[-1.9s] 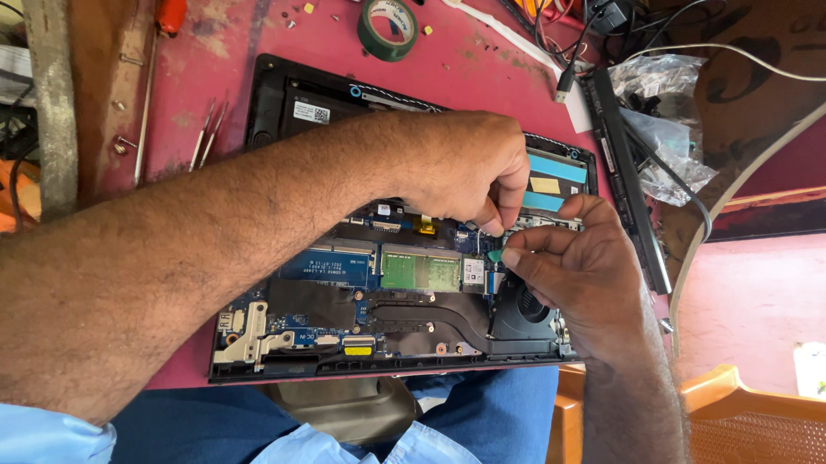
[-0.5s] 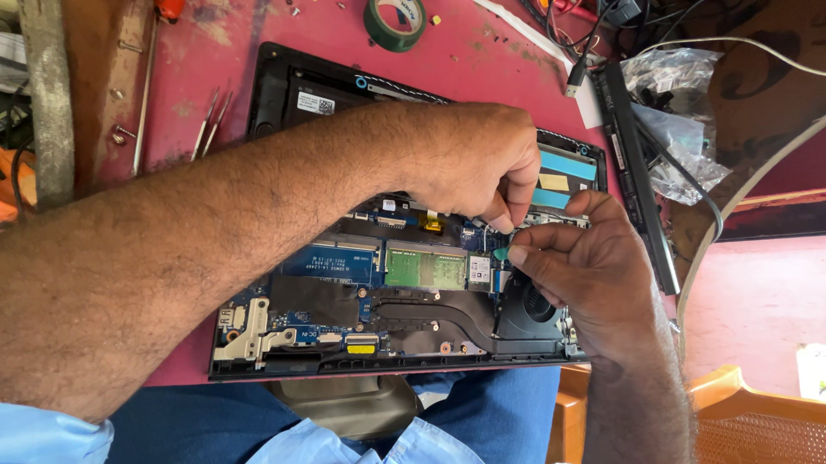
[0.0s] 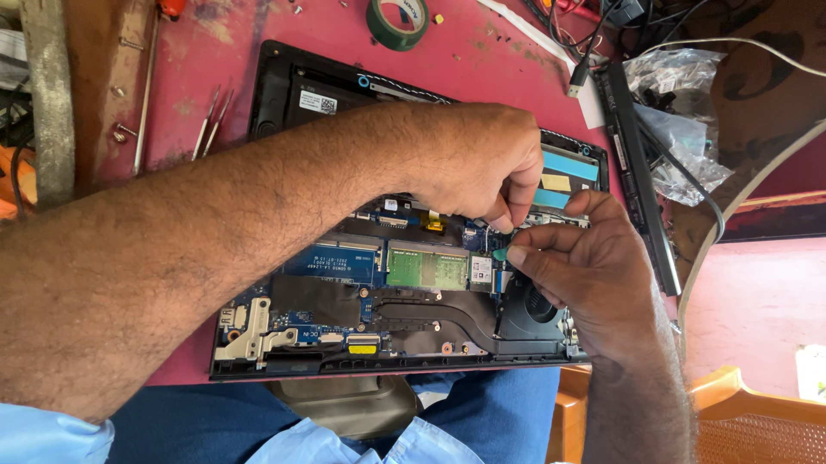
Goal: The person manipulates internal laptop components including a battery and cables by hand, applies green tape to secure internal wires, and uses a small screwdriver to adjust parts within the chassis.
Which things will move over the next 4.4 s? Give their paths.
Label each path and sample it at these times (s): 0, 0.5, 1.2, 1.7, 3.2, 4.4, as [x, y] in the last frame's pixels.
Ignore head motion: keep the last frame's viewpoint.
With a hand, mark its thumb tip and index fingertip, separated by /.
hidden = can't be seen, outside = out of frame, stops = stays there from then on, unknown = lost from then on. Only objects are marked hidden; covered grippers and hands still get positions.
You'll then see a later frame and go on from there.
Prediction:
left hand: [502, 231]/[507, 223] [502, 231]/[505, 224] [494, 224]/[504, 219] [495, 227]/[506, 221] [478, 207]/[506, 221] [479, 206]/[506, 217]
right hand: [524, 248]/[563, 207] [518, 254]/[557, 203] [528, 254]/[576, 206] [527, 255]/[583, 211] [510, 268]/[525, 238] [502, 258]/[559, 213]

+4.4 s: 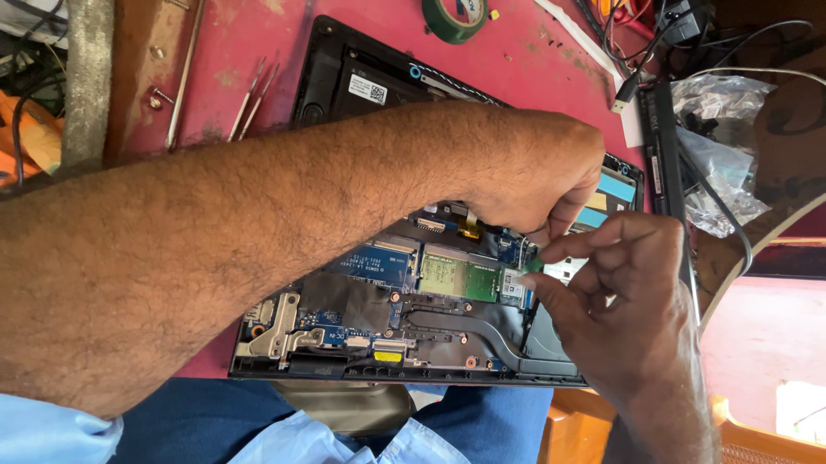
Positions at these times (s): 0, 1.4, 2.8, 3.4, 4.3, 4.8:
left hand: [517, 219]/[544, 233] [533, 226]/[541, 232] [533, 225]/[539, 230] [537, 221]/[539, 225] [550, 215]/[541, 216] [556, 214]/[542, 208]
right hand: [534, 275]/[605, 237] [539, 279]/[592, 250] [529, 287]/[589, 269] [567, 301]/[606, 287] [548, 271]/[610, 233] [552, 274]/[621, 238]

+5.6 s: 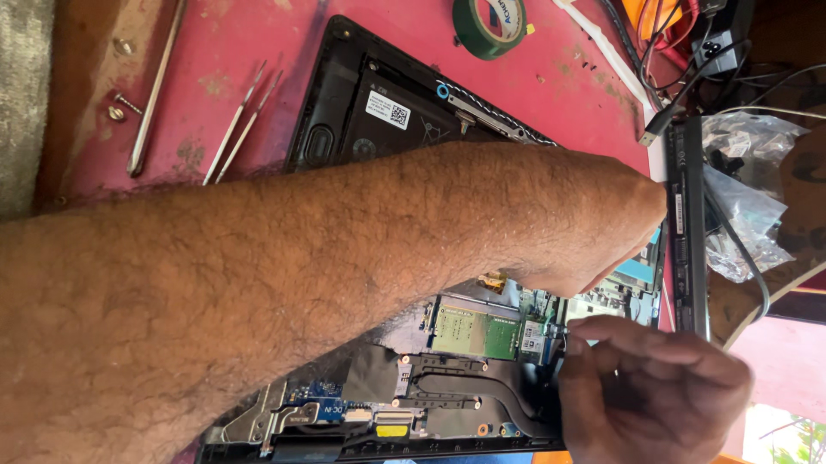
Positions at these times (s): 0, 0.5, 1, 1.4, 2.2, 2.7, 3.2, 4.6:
left hand: [570, 266]/[560, 250] [574, 270]/[563, 257] [574, 268]/[560, 258] [573, 272]/[559, 261] [565, 267]/[554, 259] [571, 270]/[560, 268] [557, 272]/[563, 281] [557, 301]/[575, 274]
right hand: [581, 344]/[663, 335] [576, 342]/[635, 336] [573, 345]/[628, 338] [578, 343]/[631, 341] [556, 375]/[586, 342] [556, 398]/[581, 346] [593, 346]/[611, 345] [592, 346]/[583, 332]

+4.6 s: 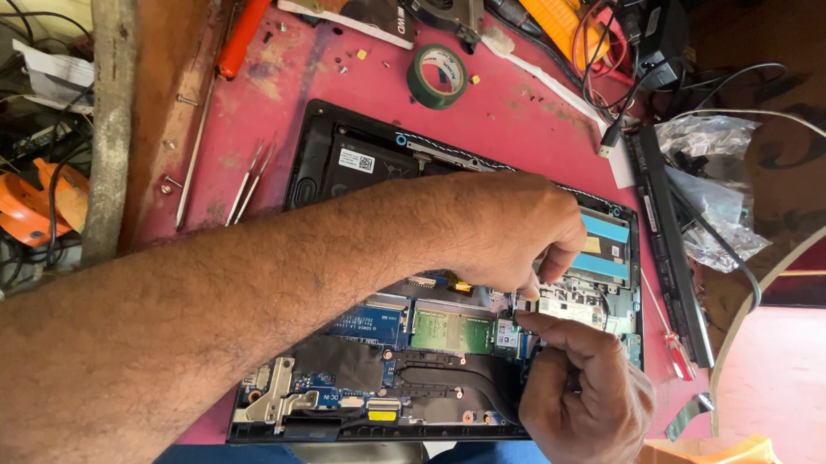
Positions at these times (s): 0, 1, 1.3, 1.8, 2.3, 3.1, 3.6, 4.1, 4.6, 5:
small piece of green tape: [518, 311] [516, 318] [516, 318] [516, 318] [530, 324] [520, 326] [515, 315] [519, 326] [511, 345] [511, 345]
left hand: [524, 301]/[538, 276] [528, 304]/[535, 281] [525, 301]/[535, 281] [524, 306]/[535, 283] [534, 293]/[540, 283] [530, 295]/[538, 281] [529, 298]/[535, 286] [536, 305]/[538, 288] [551, 315]/[559, 289] [560, 372]/[546, 364]
right hand: [566, 340]/[551, 327] [574, 351]/[560, 340] [578, 343]/[578, 344] [559, 342]/[561, 330] [538, 331]/[557, 338] [533, 326]/[550, 327] [557, 364]/[526, 319] [563, 376]/[533, 332] outside outside/[518, 463]

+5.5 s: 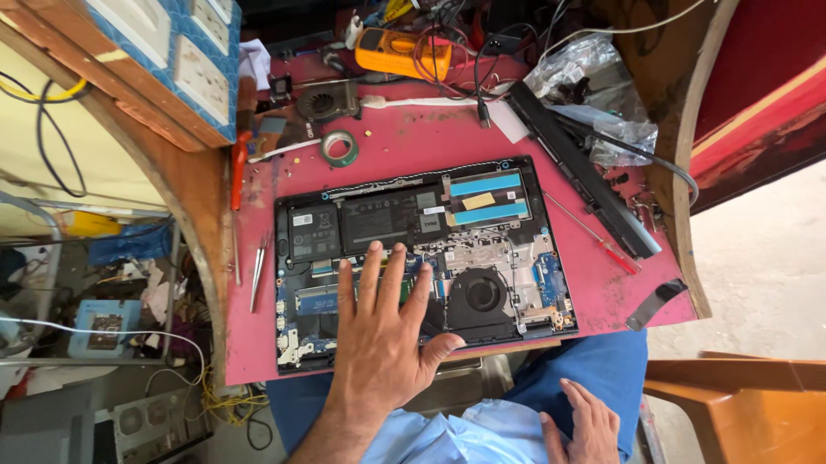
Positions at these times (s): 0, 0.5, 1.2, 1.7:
roll of green tape: [339, 148] [339, 148] [327, 155] [378, 355]
left hand: [462, 342]/[421, 271] [459, 360]/[419, 290] [330, 174]/[330, 161] [400, 382]/[381, 371]
right hand: [545, 416]/[567, 382] [527, 396]/[555, 366] [549, 399]/[563, 370] [491, 423]/[505, 390]

